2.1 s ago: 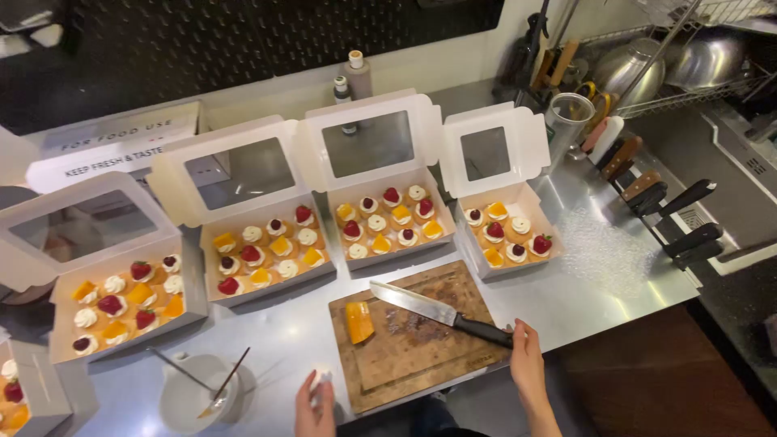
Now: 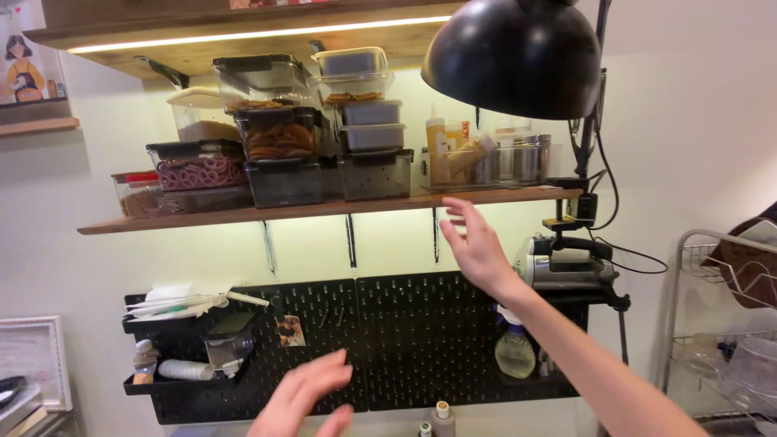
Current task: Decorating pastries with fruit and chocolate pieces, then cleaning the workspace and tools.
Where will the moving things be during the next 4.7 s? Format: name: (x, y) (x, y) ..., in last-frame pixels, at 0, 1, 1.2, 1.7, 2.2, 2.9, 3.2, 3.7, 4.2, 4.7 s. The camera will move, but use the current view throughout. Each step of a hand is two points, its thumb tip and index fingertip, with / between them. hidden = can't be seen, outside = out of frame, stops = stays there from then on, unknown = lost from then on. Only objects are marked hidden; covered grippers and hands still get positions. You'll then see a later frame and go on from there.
rectangular metal container: (352, 63) (328, 51) (321, 40) (344, 291) outside outside outside outside stops
translucent container lid: (350, 51) (328, 36) (325, 21) (359, 286) outside outside stops
red cookie packet: hidden hidden hidden (322, 290) outside outside outside outside stops
brown snack packet: hidden hidden hidden (354, 286) outside outside outside outside outside outside
left hand: (361, 368)/(363, 328) (373, 221)/(339, 179) (373, 222)/(337, 178) (290, 302)/(356, 278) outside outside outside outside outside outside
right hand: (441, 220)/(443, 198) (353, 35)/(360, 25) (358, 23)/(362, 11) (395, 357)/(405, 343) outside outside outside outside outside outside

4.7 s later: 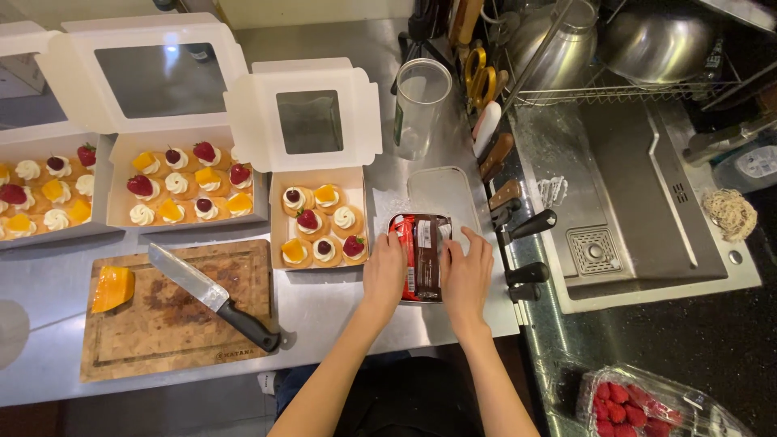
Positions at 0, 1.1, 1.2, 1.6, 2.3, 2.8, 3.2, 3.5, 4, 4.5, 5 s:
red cookie packet: (407, 255) (407, 253) (407, 254) (414, 253) (408, 264) (410, 262) (411, 264) (414, 270) (415, 263) (419, 255) (411, 254)
brown snack packet: (427, 256) (435, 276) stops
left hand: (404, 245)/(396, 244) (398, 243)/(398, 237) (399, 244)/(404, 238) (424, 242)/(408, 236) (399, 247)/(395, 254) (404, 250)/(400, 256) (414, 251)/(407, 255) (415, 250)/(410, 254) (414, 241)/(406, 240) (422, 245)/(418, 234) (405, 239)/(405, 239)
right hand: (442, 251)/(443, 246) (418, 236)/(421, 235) (420, 239)/(423, 236) (428, 244)/(426, 237) (437, 249)/(439, 236) (428, 257)/(432, 240) (432, 256)/(432, 232) (434, 254)/(441, 232) (437, 245)/(443, 223) (432, 249)/(438, 226) (422, 249)/(426, 227)

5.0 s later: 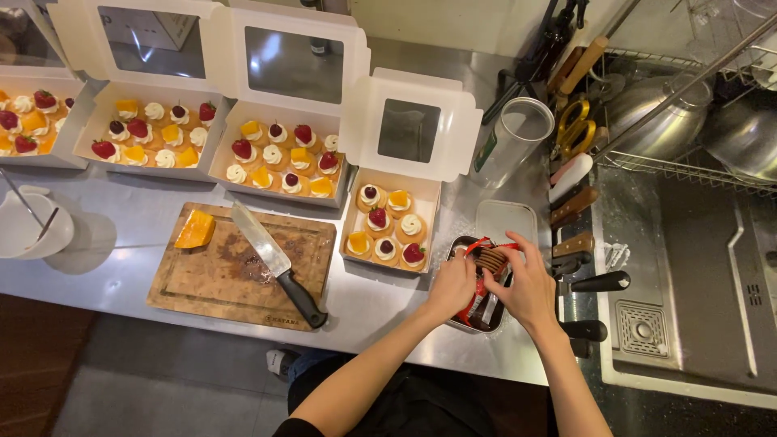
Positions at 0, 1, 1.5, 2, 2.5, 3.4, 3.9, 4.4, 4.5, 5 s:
black-handled kitchen knife: (278, 263) (278, 263) (278, 263) (278, 263) (278, 263) (288, 267) (225, 279) (218, 273) (211, 277) (206, 281)
orange mango piece: (194, 228) (194, 228) (194, 228) (194, 228) (188, 235) (129, 227) stops
round brown cookie: (492, 257) (490, 262) (456, 266) (218, 300) (72, 283) (185, 229) (196, 224) stops
round brown cookie: (490, 262) (488, 265) (450, 269) (226, 296) (81, 280) (160, 267) (195, 262) (201, 251) stops
round brown cookie: (488, 267) (485, 269) (442, 273) (234, 293) (91, 276) hidden hidden (182, 262) (178, 260) (177, 258)
left hand: (469, 258)/(466, 259) (460, 404)/(466, 350) (392, 328)/(399, 310) (234, 301)/(244, 282) (86, 281)/(97, 269) (186, 242)/(183, 221) (203, 276)/(191, 252) (197, 269)/(181, 242) (192, 273)/(174, 242) (179, 269)/(172, 251)
right hand: (487, 272)/(497, 252) (488, 271)/(497, 255) (444, 281)/(459, 260) (237, 324)/(236, 290) (183, 267)/(179, 208) (284, 300)/(293, 280) (217, 305)/(222, 323) (203, 293)/(217, 309) (199, 294)/(216, 310) (191, 301)/(215, 312)

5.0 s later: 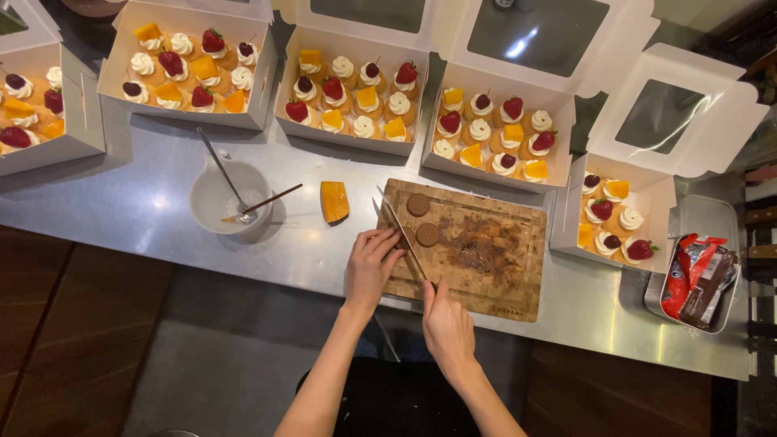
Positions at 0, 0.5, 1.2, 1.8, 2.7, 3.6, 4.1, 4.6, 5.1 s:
black-handled kitchen knife: (416, 263) (414, 255) (469, 255) (429, 266) (422, 263) (457, 257) (458, 258) (434, 256) (427, 264)
round brown cookie: (418, 205) (418, 205) (418, 205) (418, 205) (418, 205) (418, 205) (416, 198) (400, 242) (405, 236)
round brown cookie: (427, 234) (427, 234) (408, 241) (391, 247) (396, 236) (422, 229) (428, 219) stops
round brown cookie: (399, 240) (399, 239) (429, 232) (441, 221) stops
left hand: (403, 252)/(397, 233) (402, 251)/(398, 233) (435, 246)/(425, 220) (397, 256)/(383, 235) (405, 248)/(402, 235) (423, 244)/(414, 222) (427, 205)/(406, 183) (406, 253)/(396, 231) (409, 248)/(403, 228)
right hand: (424, 287)/(436, 297) (419, 278)/(433, 295) (481, 284)/(468, 310) (441, 292)/(445, 307) (427, 289)/(442, 301) (469, 285)/(457, 297) (470, 289)/(458, 310) (445, 274)/(448, 285) (435, 289)/(446, 299)

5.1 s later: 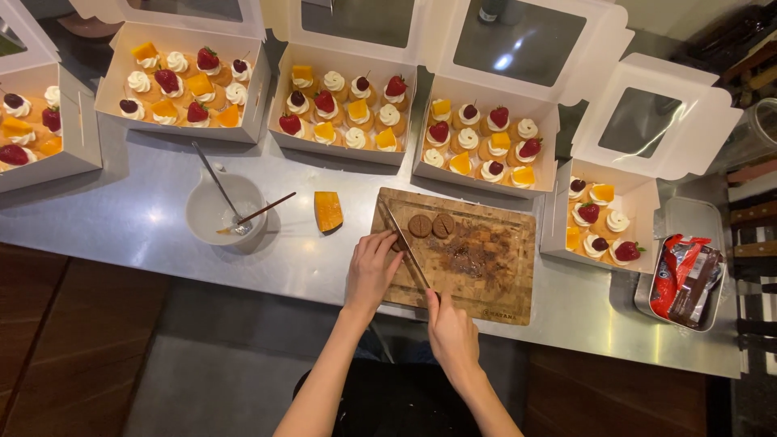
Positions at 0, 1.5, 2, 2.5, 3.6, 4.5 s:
red cookie packet: (671, 272) (671, 272) (676, 267) (698, 268) (680, 282) (663, 277)
black-handled kitchen knife: (420, 271) (548, 282) (718, 299) (758, 249) (753, 269) (443, 267)
round brown cookie: (398, 243) (399, 214) stops
left hand: (402, 255)/(395, 235) (436, 213)/(424, 218) (673, 272)/(664, 261) (682, 268)/(681, 256) (683, 276)/(679, 271) (382, 242)/(373, 247)
right hand: (428, 294)/(440, 305) (560, 312)/(540, 330) (736, 352)/(692, 364) (689, 269)/(699, 286) (696, 289)/(702, 292) (466, 288)/(460, 305)

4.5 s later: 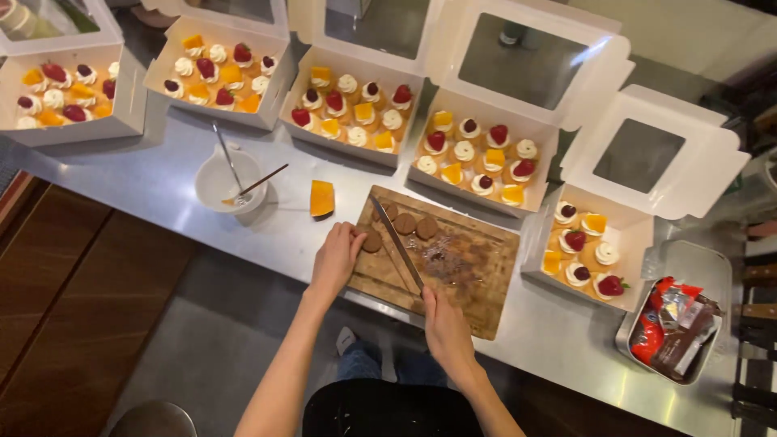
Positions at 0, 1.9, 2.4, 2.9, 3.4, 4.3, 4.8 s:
black-handled kitchen knife: (410, 267) (685, 325) (676, 335) (676, 335) hidden hidden hidden
round brown cookie: (370, 240) (367, 244) (367, 244) (367, 244) (354, 236) (333, 117) (70, 87)
right hand: (429, 291)/(424, 308) (659, 351)/(691, 355) unknown

